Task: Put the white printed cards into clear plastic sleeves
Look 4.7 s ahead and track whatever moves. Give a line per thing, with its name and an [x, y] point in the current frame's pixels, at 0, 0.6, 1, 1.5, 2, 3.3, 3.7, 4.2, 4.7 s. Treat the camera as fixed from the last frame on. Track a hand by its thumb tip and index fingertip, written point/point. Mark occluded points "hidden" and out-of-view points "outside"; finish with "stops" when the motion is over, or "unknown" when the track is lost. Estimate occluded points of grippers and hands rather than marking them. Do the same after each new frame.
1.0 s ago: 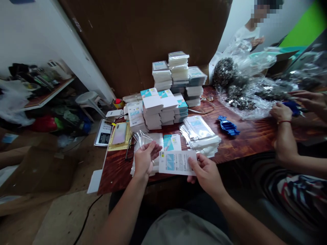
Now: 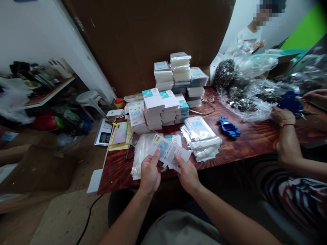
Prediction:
white printed card: [170, 152] [158, 150] [173, 147] [180, 148] [176, 143] [198, 129] stops
clear plastic sleeve: [169, 152] [159, 151] [174, 149] [181, 150] [177, 146] [199, 131] stops
white printed card: hidden hidden hidden hidden hidden [173, 151] [174, 152] [177, 163] [167, 147]
clear plastic sleeve: hidden hidden hidden hidden hidden [146, 149] [143, 146] [149, 146] [164, 147]
black-framed glasses: [130, 148] [130, 148] [129, 144] [121, 130] [129, 131] stops
left hand: [162, 151]/[163, 150] [170, 157]/[173, 158] [135, 147]/[133, 147] [121, 132]/[121, 133] [141, 133]/[144, 132] [141, 147]/[141, 152] [138, 143]/[139, 144] [156, 138]/[154, 141] [162, 143]/[161, 142]
right hand: [175, 154]/[170, 150] [174, 156]/[174, 157] [182, 150]/[183, 155] [191, 151]/[192, 155] [185, 154]/[186, 158] [181, 168]/[178, 170] [183, 164]/[182, 169] [190, 156]/[195, 163] [174, 146]/[175, 146]

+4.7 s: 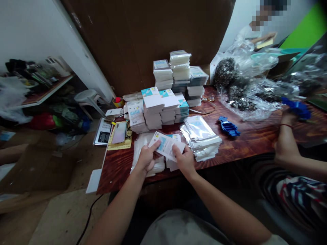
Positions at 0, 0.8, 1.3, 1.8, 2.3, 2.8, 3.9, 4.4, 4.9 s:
white printed card: [167, 146] [153, 140] [194, 126] [198, 128] stops
clear plastic sleeve: [163, 146] [154, 142] [195, 128] [199, 130] stops
white printed card: hidden [174, 154] [174, 154] [172, 152] [191, 142] [179, 165] [178, 156] [171, 150] [155, 145]
clear plastic sleeve: hidden hidden [151, 149] [150, 149] [152, 147] [149, 146] [151, 147] [161, 148] [156, 146]
left hand: [162, 142]/[161, 142] [162, 145]/[162, 144] [152, 147]/[145, 146] [141, 150]/[138, 153] [153, 145]/[152, 147] [157, 140]/[157, 141] [160, 143]/[160, 147] [164, 148]/[165, 149] [165, 151]/[168, 152]
right hand: [174, 146]/[175, 145] [170, 154]/[168, 142] [207, 139]/[199, 130] [176, 172]/[174, 165] [200, 149]/[198, 148] [189, 160]/[187, 160] [188, 152]/[189, 155] [183, 147]/[183, 147] [172, 152]/[175, 155]

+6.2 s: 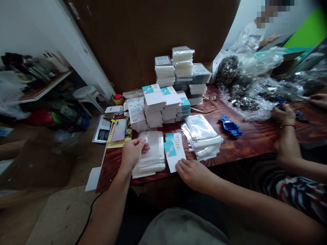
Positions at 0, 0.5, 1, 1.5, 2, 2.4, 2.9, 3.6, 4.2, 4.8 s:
white printed card: [175, 155] [176, 161] [172, 146] [161, 143] [161, 141] [198, 128] stops
clear plastic sleeve: [150, 146] [148, 143] [149, 141] [160, 143] [162, 143] [199, 130] stops
white printed card: hidden hidden hidden hidden hidden [175, 157] [174, 156] [168, 162] [165, 158] [166, 149]
clear plastic sleeve: hidden hidden hidden hidden hidden [151, 149] [146, 146] [147, 144] [147, 141] [157, 146]
left hand: [146, 140]/[147, 143] [153, 137]/[152, 140] [155, 142]/[155, 143] [157, 142]/[158, 140] [167, 148]/[167, 147] [147, 150]/[139, 151] [139, 145]/[139, 149] [146, 140]/[149, 142] [152, 141]/[151, 143] [159, 145]/[159, 145]
right hand: [181, 172]/[180, 172] [191, 153]/[191, 158] [183, 147]/[182, 147] [173, 148]/[171, 148] [174, 146]/[175, 142] [203, 128]/[204, 126] [183, 172]/[177, 171] [179, 160]/[179, 160] [177, 158]/[176, 159] [176, 151]/[176, 152]

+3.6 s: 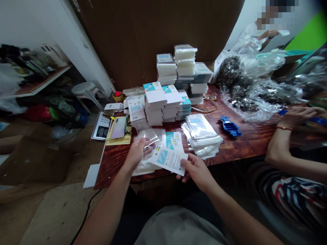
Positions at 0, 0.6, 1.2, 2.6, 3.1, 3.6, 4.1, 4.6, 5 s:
white printed card: [168, 160] [165, 156] [167, 147] [197, 128] stops
clear plastic sleeve: [147, 142] [147, 139] [157, 144] [198, 130] stops
white printed card: hidden hidden hidden [176, 153] [177, 153] [178, 152] [179, 152] [165, 144] [161, 139]
clear plastic sleeve: hidden hidden hidden [153, 152] [151, 153] [144, 147] [152, 140] [164, 144] [162, 141]
left hand: [146, 137]/[149, 140] [152, 138]/[151, 141] [159, 143]/[159, 143] [148, 152]/[144, 153] [144, 150]/[142, 154] [152, 138]/[152, 140] [160, 138]/[158, 141] [165, 144]/[165, 141] [169, 145]/[169, 144]
right hand: [179, 158]/[178, 159] [177, 156]/[176, 157] [177, 150]/[176, 150] [177, 170]/[173, 162] unknown

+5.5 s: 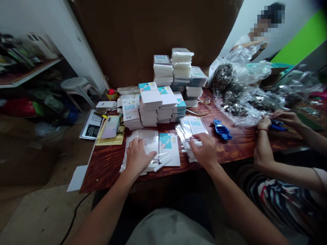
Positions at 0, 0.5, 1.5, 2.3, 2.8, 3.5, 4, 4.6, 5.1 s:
white printed card: [169, 150] [170, 151] [173, 158] [170, 149] [152, 139] [146, 138] [182, 128] [192, 128] [193, 129]
clear plastic sleeve: [144, 146] [140, 146] [142, 144] [143, 137] [152, 140] [147, 140] [183, 131] [192, 130] [194, 131]
left hand: [154, 152]/[145, 143] [133, 146]/[131, 146] [148, 137]/[149, 141] [153, 141]/[152, 144] [159, 145]/[161, 148] [152, 145]/[152, 146] [178, 137]/[177, 135] [183, 132]/[177, 131] [144, 147]/[134, 142]
right hand: [191, 140]/[192, 138] [178, 169]/[176, 170] [185, 159]/[183, 158] [178, 149]/[178, 150] [165, 149]/[171, 154] [193, 132]/[187, 124] [202, 138]/[196, 134] [194, 129]/[198, 122] [177, 174]/[172, 169]

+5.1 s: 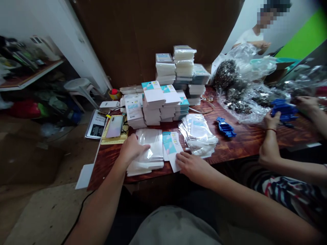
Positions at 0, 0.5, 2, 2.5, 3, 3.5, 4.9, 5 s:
white printed card: [174, 154] [179, 151] [180, 156] [180, 150] [166, 145] [165, 142] [199, 126] [199, 126]
clear plastic sleeve: [149, 146] [150, 143] [150, 142] [150, 141] [162, 146] [165, 145] [200, 128] [200, 128]
left hand: [149, 145]/[139, 140] [150, 135]/[150, 139] [160, 139]/[159, 141] [160, 141]/[161, 143] [164, 146]/[164, 145] [172, 150]/[172, 146] [149, 135]/[148, 138] [153, 135]/[151, 138]
right hand: [182, 171]/[177, 167] [193, 153]/[189, 153] [190, 152]/[188, 155] [189, 150]/[188, 153] [180, 148]/[178, 142] [174, 153]/[174, 147] [188, 157]/[185, 158] [183, 159]/[180, 160]

